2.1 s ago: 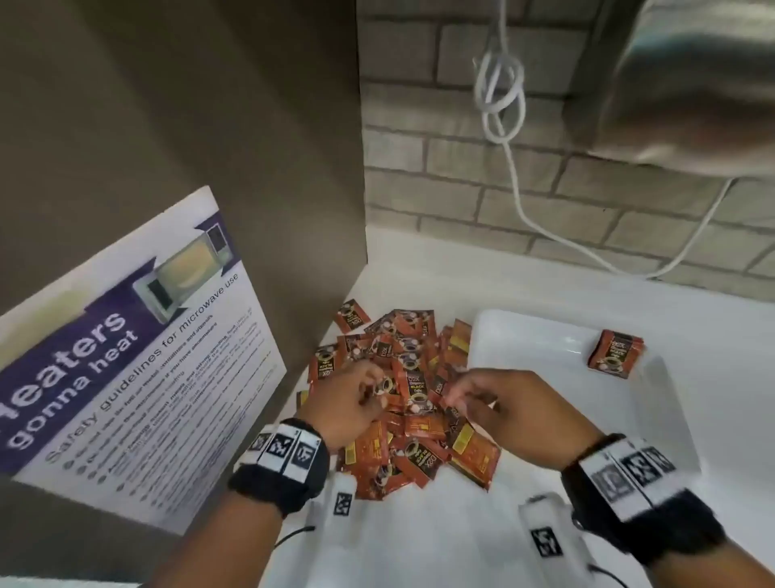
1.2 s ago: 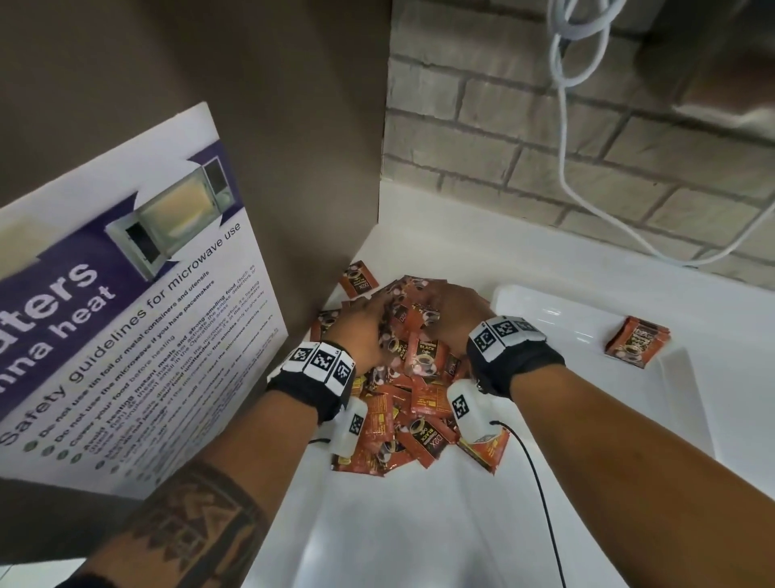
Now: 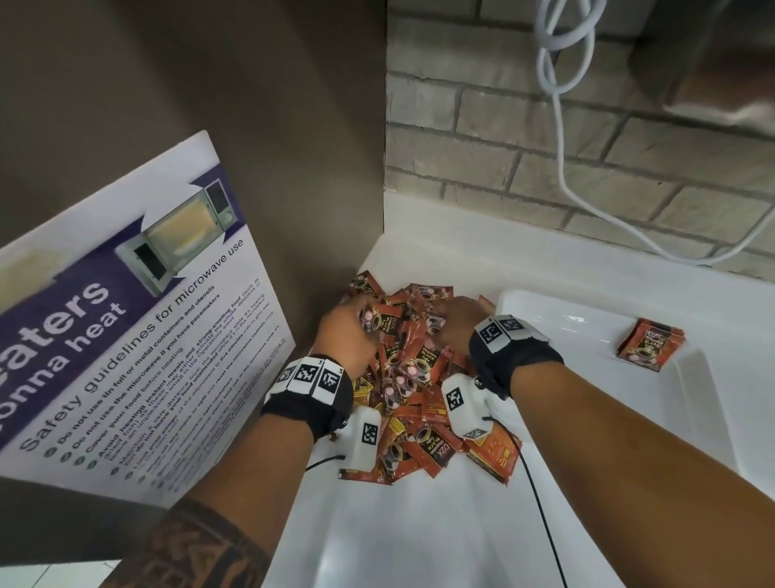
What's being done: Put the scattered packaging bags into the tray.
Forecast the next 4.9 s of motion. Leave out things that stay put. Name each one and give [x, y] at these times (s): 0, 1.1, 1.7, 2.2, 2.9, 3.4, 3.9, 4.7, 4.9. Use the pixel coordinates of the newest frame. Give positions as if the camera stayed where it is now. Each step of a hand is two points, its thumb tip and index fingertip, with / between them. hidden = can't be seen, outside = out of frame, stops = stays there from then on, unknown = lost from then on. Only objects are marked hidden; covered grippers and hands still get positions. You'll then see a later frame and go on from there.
bunch of orange coffee sachets: [381, 319] [472, 304] [521, 355] [535, 362] [535, 362] hidden hidden hidden hidden
bunch of orange coffee sachets: [427, 318] [595, 341] [572, 410] [556, 414] [556, 414] [556, 414] [556, 414] [556, 414] hidden
bunch of orange coffee sachets: hidden hidden hidden [494, 324] [485, 323] [467, 334] [456, 317] [488, 308] [538, 356]
bunch of orange coffee sachets: hidden hidden hidden hidden hidden hidden [454, 348] [566, 347] [579, 383]
left hand: [380, 331]/[379, 305] [470, 309]/[466, 286] [527, 372]/[522, 327] [508, 365]/[505, 346] [487, 330]/[479, 300] [460, 344]/[462, 321] [447, 326]/[450, 312] [485, 317]/[484, 281] [535, 368]/[546, 329]
right hand: [433, 339]/[434, 307] [586, 335]/[592, 334] [578, 403]/[568, 383] [602, 413]/[593, 397] [595, 421]/[595, 404] [524, 365]/[518, 349] [482, 385]/[464, 355] [572, 353]/[573, 341] [578, 390]/[580, 375]

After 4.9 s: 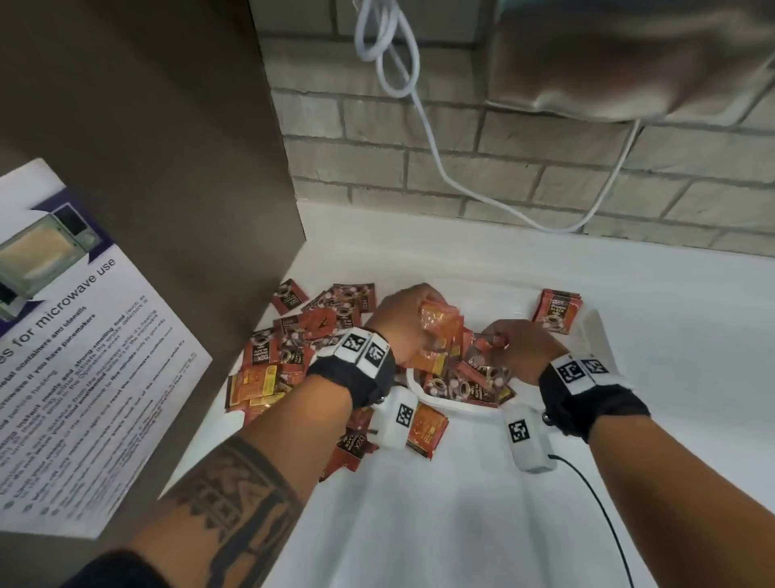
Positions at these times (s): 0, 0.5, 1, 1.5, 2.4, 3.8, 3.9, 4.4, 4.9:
bunch of orange coffee sachets: [437, 332] [444, 367] hidden hidden hidden hidden hidden hidden hidden
bunch of orange coffee sachets: hidden hidden [338, 305] [331, 303] [399, 271] [449, 342] hidden hidden hidden
orange coffee sachet: [288, 296] [288, 296] [288, 296] [288, 296] [288, 296] [288, 296] [284, 294] [334, 309] [318, 307]
bunch of orange coffee sachets: hidden hidden hidden hidden [392, 335] [392, 335] [392, 335] [350, 330] [352, 322]
left hand: [439, 344]/[445, 307] [439, 344]/[431, 306] [328, 356]/[288, 313] [320, 360]/[305, 315] [307, 323]/[316, 315] [351, 302]/[378, 299] [324, 302]/[329, 298] [337, 316]/[313, 305] [304, 299]/[312, 283]
right hand: [480, 357]/[481, 344] [480, 346]/[483, 325] [357, 303]/[355, 297] [341, 316]/[345, 284] [408, 263]/[408, 249] [464, 300]/[444, 299] [427, 300]/[408, 302] [360, 341]/[349, 319] [357, 330]/[342, 314]

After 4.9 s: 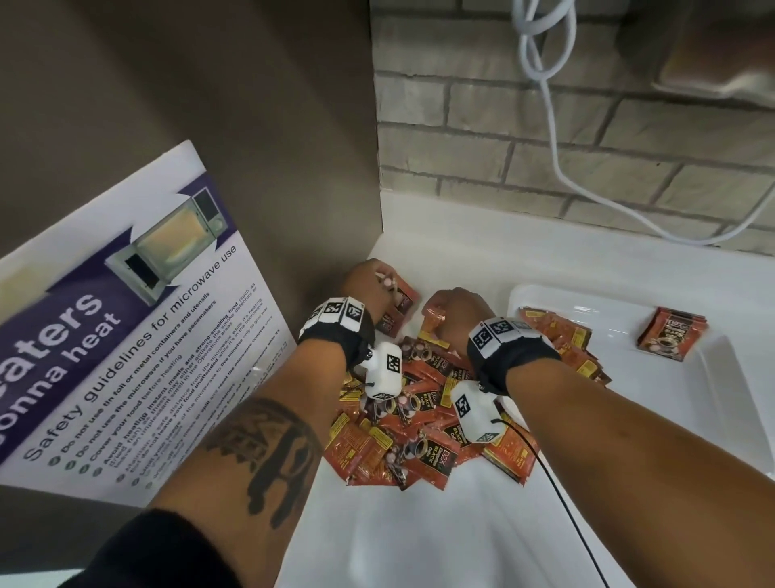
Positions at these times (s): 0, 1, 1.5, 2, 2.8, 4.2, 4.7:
bunch of orange coffee sachets: hidden [413, 357] [433, 333] [507, 328] [572, 385] hidden hidden
bunch of orange coffee sachets: hidden [348, 374] [356, 376] [366, 380] [557, 321] hidden hidden
bunch of orange coffee sachets: hidden hidden hidden [426, 346] [426, 346] [410, 333] [409, 366]
left hand: [387, 295]/[397, 279] [351, 398]/[344, 370] [347, 396]/[343, 371] [355, 385]/[363, 368] [551, 334]/[545, 311] [403, 337]/[377, 313] [403, 374]/[403, 341]
right hand: [441, 332]/[425, 314] [425, 370]/[410, 344] [439, 341]/[435, 317] [511, 336]/[516, 312] [589, 361]/[581, 340] [472, 349]/[463, 310] [476, 351]/[471, 325]

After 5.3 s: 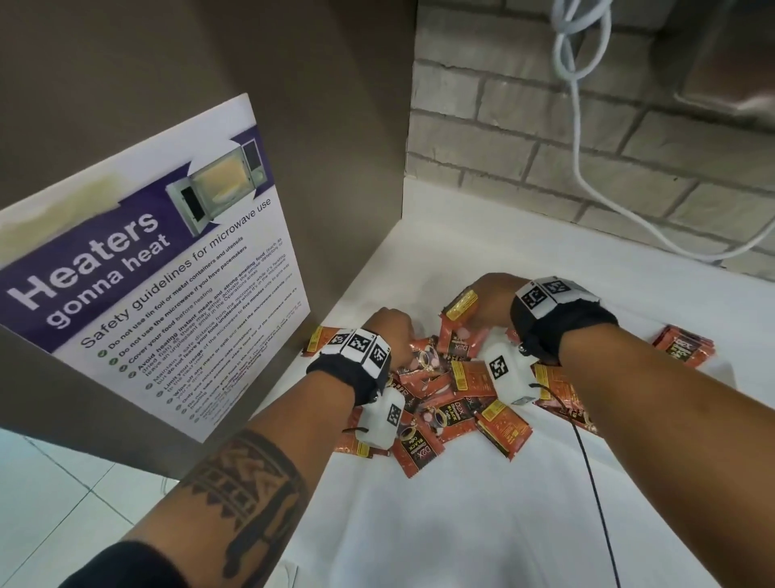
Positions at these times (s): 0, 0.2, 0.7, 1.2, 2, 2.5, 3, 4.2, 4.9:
bunch of orange coffee sachets: [423, 356] [421, 358] [417, 357] [459, 296] [570, 347] hidden hidden hidden hidden
bunch of orange coffee sachets: [459, 318] [453, 359] [451, 363] [521, 296] [587, 345] hidden hidden hidden hidden
bunch of orange coffee sachets: [322, 341] [322, 341] [322, 341] [322, 341] [322, 341] [322, 341] [353, 350] [361, 354] [333, 405]
bunch of orange coffee sachets: hidden hidden hidden hidden [391, 348] [385, 347] [378, 347] [388, 311] [370, 384]
left hand: [411, 359]/[408, 334] [413, 361]/[410, 336] [408, 359]/[408, 334] [443, 306]/[442, 284] [539, 372]/[553, 343] [429, 330]/[452, 313] [335, 372]/[340, 335] [344, 379]/[337, 339] [310, 427]/[299, 386]
right hand: [464, 338]/[472, 323] [462, 380]/[468, 366] [466, 371]/[471, 368] [515, 316]/[519, 300] [605, 375]/[595, 343] [470, 328]/[470, 316] [388, 359]/[387, 322] [387, 324]/[387, 294] [384, 413]/[381, 361]

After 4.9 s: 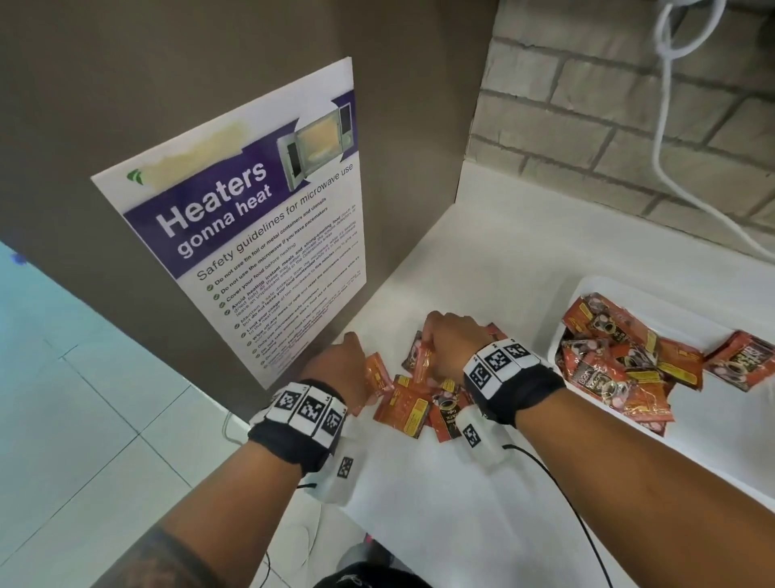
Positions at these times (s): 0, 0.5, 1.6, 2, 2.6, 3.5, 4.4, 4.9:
bunch of orange coffee sachets: [377, 376] [385, 360] [425, 352] [556, 311] [602, 338] stops
bunch of orange coffee sachets: [420, 356] [427, 344] [482, 356] [645, 297] [671, 352] hidden hidden hidden
bunch of orange coffee sachets: hidden hidden hidden hidden hidden [513, 368] [482, 337] [482, 333]
small stack of orange sachets: [547, 421] [547, 421] [547, 421] [547, 421] [547, 421] [521, 414] [487, 398] [485, 385]
left hand: [359, 391]/[350, 352] [380, 380]/[365, 340] [426, 373]/[428, 342] [579, 345]/[560, 320] [637, 343]/[622, 287] [488, 391]/[513, 338] [471, 367]/[485, 327] [471, 364]/[481, 325]
right hand: [431, 386]/[431, 337] [436, 354]/[438, 335] [482, 374]/[477, 342] [625, 317]/[637, 307] [686, 309]/[689, 295] [539, 420]/[534, 384] [506, 391]/[496, 359] [500, 390]/[498, 358]

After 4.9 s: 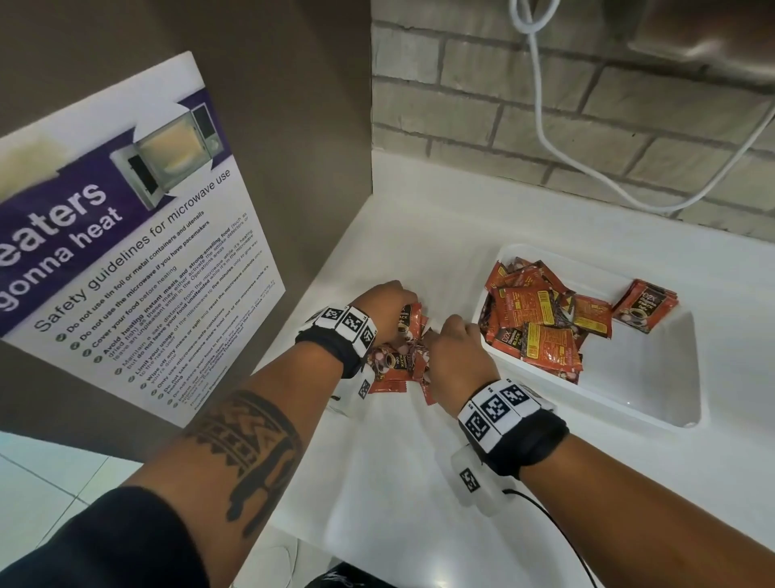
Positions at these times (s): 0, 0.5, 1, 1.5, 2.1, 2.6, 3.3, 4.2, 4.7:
bunch of orange coffee sachets: [411, 321] [411, 293] [512, 299] [514, 329] hidden hidden hidden hidden hidden
small stack of orange sachets: [425, 370] [440, 338] [557, 295] [539, 281] hidden hidden hidden hidden hidden
bunch of orange coffee sachets: hidden [390, 367] [390, 367] [388, 362] [386, 356] [385, 335] [401, 281] [531, 283] [528, 284]
bunch of orange coffee sachets: hidden hidden hidden [461, 354] [439, 359] [416, 323] [468, 253] [615, 319] [615, 319]
orange sachet with yellow label: hidden hidden hidden hidden [355, 376] [353, 365] [359, 313] [512, 424] [512, 424]
left hand: [405, 354]/[411, 313] [410, 308]/[412, 283] [496, 305]/[504, 284] [488, 298]/[482, 268] [370, 386]/[375, 299] [373, 362]/[373, 315] [377, 293]/[388, 268] [543, 293]/[517, 257] [517, 306]/[499, 284]
right hand: [435, 374]/[430, 342] [448, 342]/[442, 313] [558, 313]/[572, 282] [540, 298]/[551, 268] [452, 355]/[433, 331] [415, 321]/[412, 311] [480, 260]/[478, 252] [632, 344]/[653, 334] [568, 373]/[566, 358]

